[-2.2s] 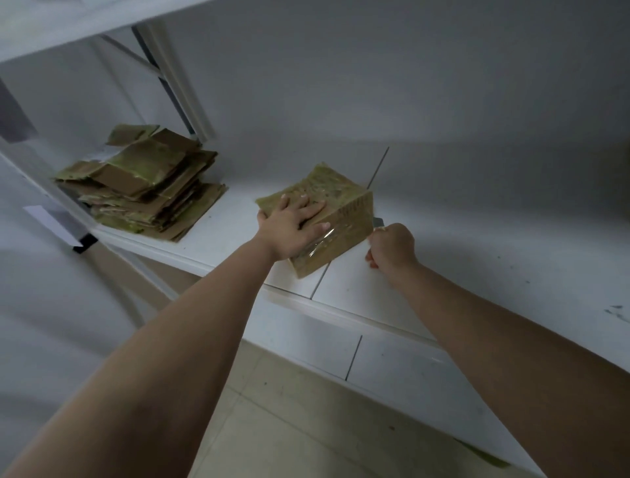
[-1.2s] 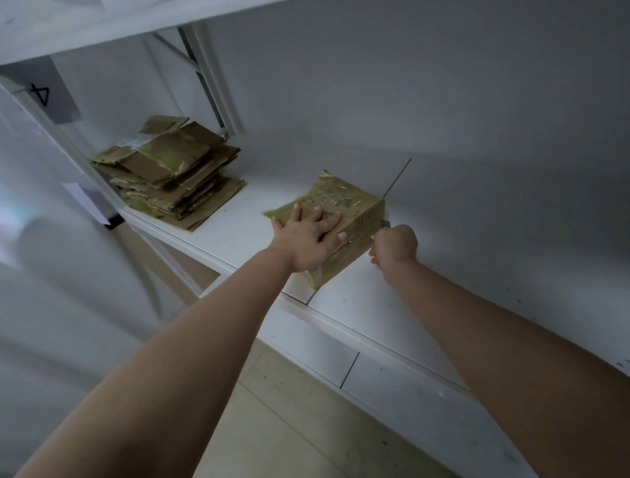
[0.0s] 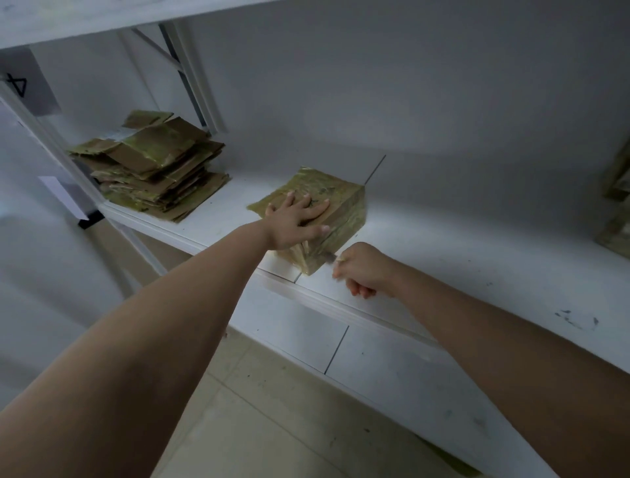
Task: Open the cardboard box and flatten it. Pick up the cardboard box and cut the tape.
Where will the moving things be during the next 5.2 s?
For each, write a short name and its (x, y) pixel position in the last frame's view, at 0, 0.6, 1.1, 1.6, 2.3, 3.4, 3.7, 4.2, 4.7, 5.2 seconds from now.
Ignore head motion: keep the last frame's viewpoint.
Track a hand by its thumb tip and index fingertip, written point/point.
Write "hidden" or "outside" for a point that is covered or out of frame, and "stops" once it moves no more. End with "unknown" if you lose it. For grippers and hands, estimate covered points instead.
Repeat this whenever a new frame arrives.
brown HYNA cardboard box: (316, 214) (317, 217) (315, 215) (314, 213) (313, 213) (330, 203) stops
yellow utility knife: (337, 260) (362, 251) (390, 229) (375, 224) (373, 227) (380, 236) (373, 247) (361, 242) stops
left hand: (329, 228)/(327, 201) (302, 235)/(322, 210) (304, 235)/(316, 209) (298, 233)/(311, 206) (299, 233)/(311, 206) (326, 218)/(336, 187) (335, 218)/(337, 197) stops
right hand: (337, 270)/(339, 278) (354, 253)/(365, 237) (398, 228)/(396, 226) (380, 224)/(379, 224) (376, 227)/(376, 228) (390, 239)/(391, 237) (379, 253)/(382, 252) (365, 251)/(369, 250) (363, 251)/(366, 248) (366, 250)/(368, 254)

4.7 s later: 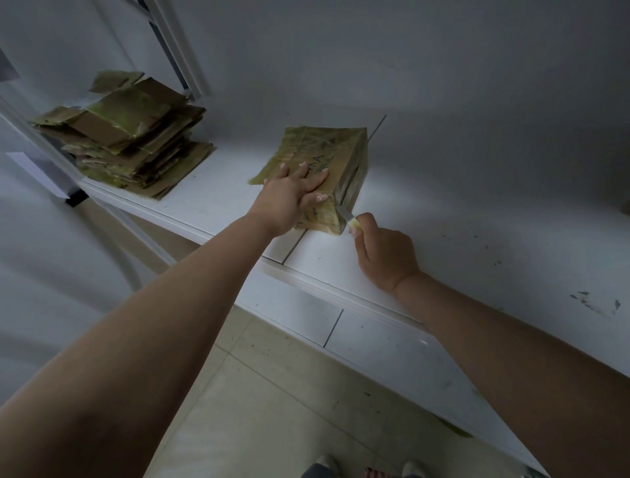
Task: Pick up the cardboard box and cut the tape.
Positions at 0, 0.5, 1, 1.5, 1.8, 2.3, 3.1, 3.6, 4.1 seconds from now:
brown HYNA cardboard box: (319, 174) (319, 175) (319, 174) (332, 179) (328, 184) (329, 184) (333, 194) (326, 188) (326, 189)
yellow utility knife: (353, 223) (354, 220) (351, 228) (365, 241) (339, 234) (338, 236) (346, 242) (359, 217) (372, 219)
left hand: (320, 192)/(324, 168) (322, 192)/(324, 168) (339, 200)/(328, 171) (315, 210)/(315, 186) (289, 217)/(300, 189) (296, 213)/(300, 187) (303, 231)/(299, 184) (299, 233)/(297, 192) (302, 241)/(302, 188)
right hand: (356, 229)/(360, 225) (359, 227)/(362, 231) (363, 243)/(360, 228) (367, 245)/(376, 242) (362, 231)/(349, 226) (353, 239)/(346, 236) (364, 244)/(353, 244) (369, 237)/(371, 200) (360, 228)/(360, 189)

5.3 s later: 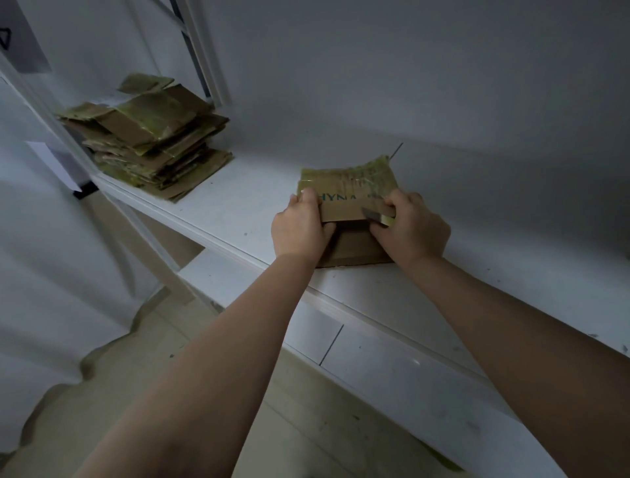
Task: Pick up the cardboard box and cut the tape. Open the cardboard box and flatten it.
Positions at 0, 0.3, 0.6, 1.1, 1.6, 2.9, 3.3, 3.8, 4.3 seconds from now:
brown HYNA cardboard box: (349, 208) (351, 217) (348, 213) (332, 215) (349, 224) (348, 229) (326, 243) (353, 255) (349, 256)
yellow utility knife: (383, 219) (390, 227) (413, 227) (392, 243) (445, 231) (431, 244) (391, 271) (389, 257) (368, 258)
left hand: (329, 218)/(310, 202) (329, 240)/(318, 201) (289, 254)/(299, 183) (277, 235)/(286, 223) (291, 196)/(285, 204) (316, 184)/(284, 170) (355, 256)/(321, 215) (347, 278)/(342, 229) (346, 264)/(334, 226)
right hand: (373, 222)/(388, 205) (378, 233)/(382, 198) (407, 233)/(409, 181) (393, 244)/(376, 205) (420, 231)/(410, 208) (425, 248)/(402, 216) (392, 266)/(364, 229) (389, 240)/(380, 217) (356, 255)/(353, 225)

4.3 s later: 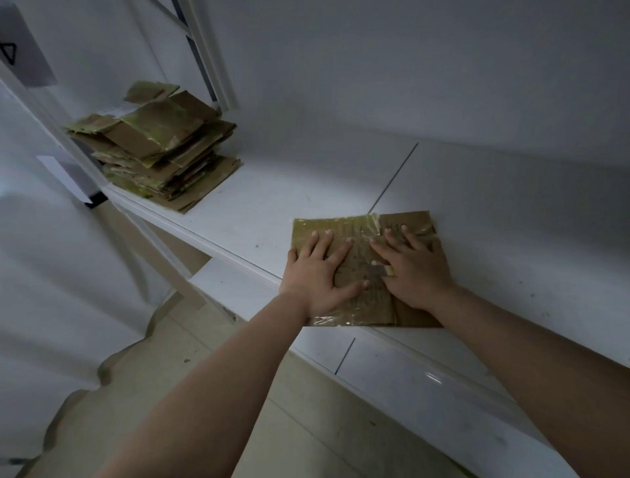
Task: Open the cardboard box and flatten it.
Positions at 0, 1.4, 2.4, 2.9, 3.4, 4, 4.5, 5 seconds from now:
brown HYNA cardboard box: (366, 269) (367, 272) (364, 281) (169, 231) (99, 112) (83, 77) (84, 100) (109, 121)
yellow utility knife: (387, 270) (385, 261) (416, 257) (249, 225) (186, 115) (149, 85) (155, 103) (163, 131)
left hand: (364, 279)/(349, 236) (353, 270)/(343, 241) (332, 289)/(298, 254) (169, 241)/(139, 196) (102, 132)/(71, 92) (80, 85)/(64, 50) (100, 109)/(106, 89) (141, 129)/(153, 108)
right hand: (374, 268)/(369, 235) (374, 262)/(372, 236) (416, 263)/(437, 243) (259, 234)/(269, 207) (191, 124)/(195, 95) (140, 82)/(161, 70) (153, 103)/(169, 97) (148, 126)/(167, 112)

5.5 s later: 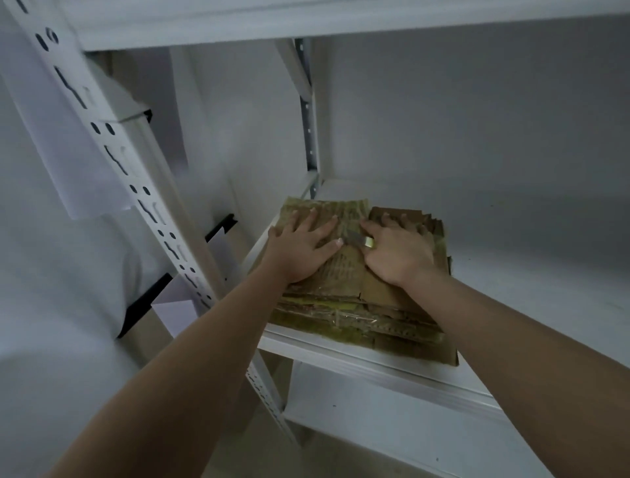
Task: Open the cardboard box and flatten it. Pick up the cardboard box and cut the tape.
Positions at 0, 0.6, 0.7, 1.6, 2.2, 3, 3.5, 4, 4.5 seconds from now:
brown HYNA cardboard box: (354, 252) (349, 257) (349, 254) (363, 244) (397, 242) outside stops
yellow utility knife: (366, 241) (369, 246) (370, 244) (398, 222) (536, 246) outside outside outside outside
left hand: (340, 240)/(336, 214) (325, 230)/(331, 212) (319, 228)/(330, 210) (344, 228)/(334, 195) (387, 169)/(374, 174) outside outside outside outside
right hand: (357, 242)/(360, 215) (359, 244)/(362, 215) (358, 239)/(362, 213) (384, 215)/(381, 201) (542, 244)/(531, 238) outside outside outside outside

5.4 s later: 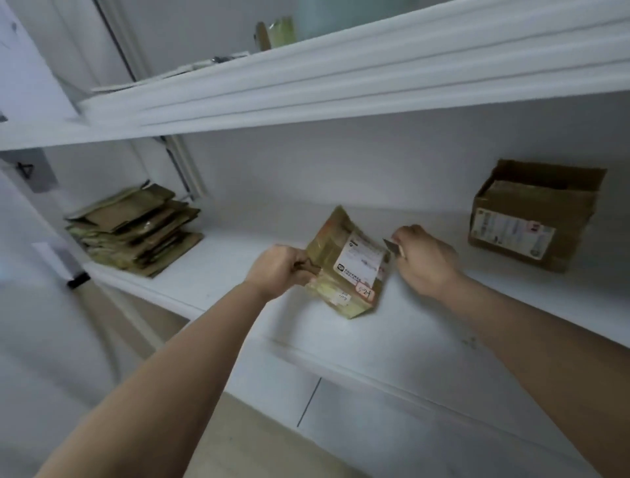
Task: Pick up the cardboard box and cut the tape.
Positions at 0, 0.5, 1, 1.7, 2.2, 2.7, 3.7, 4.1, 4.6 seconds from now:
yellow utility knife: (398, 249) (322, 278) (320, 275) (299, 273) (283, 288) (279, 314) (302, 304) (303, 308) (306, 314)
small taped box with white label and orange marks: (348, 264) (250, 281) (253, 279) (251, 279) (249, 278) (249, 281) stops
left hand: (312, 280)/(308, 276) (181, 287)/(192, 277) (268, 271)/(271, 255) (264, 274)/(267, 256) (266, 272)/(267, 254) (265, 271)/(266, 255) (281, 277)/(275, 257) (282, 277)/(275, 257) (290, 282)/(273, 257)
right hand: (395, 251)/(394, 239) (323, 278)/(334, 267) (320, 279)/(321, 285) (303, 283)/(297, 288) (289, 294)/(284, 298) (279, 321)/(278, 321) (311, 319)/(316, 317) (319, 335)/(317, 318) (310, 319)/(316, 316)

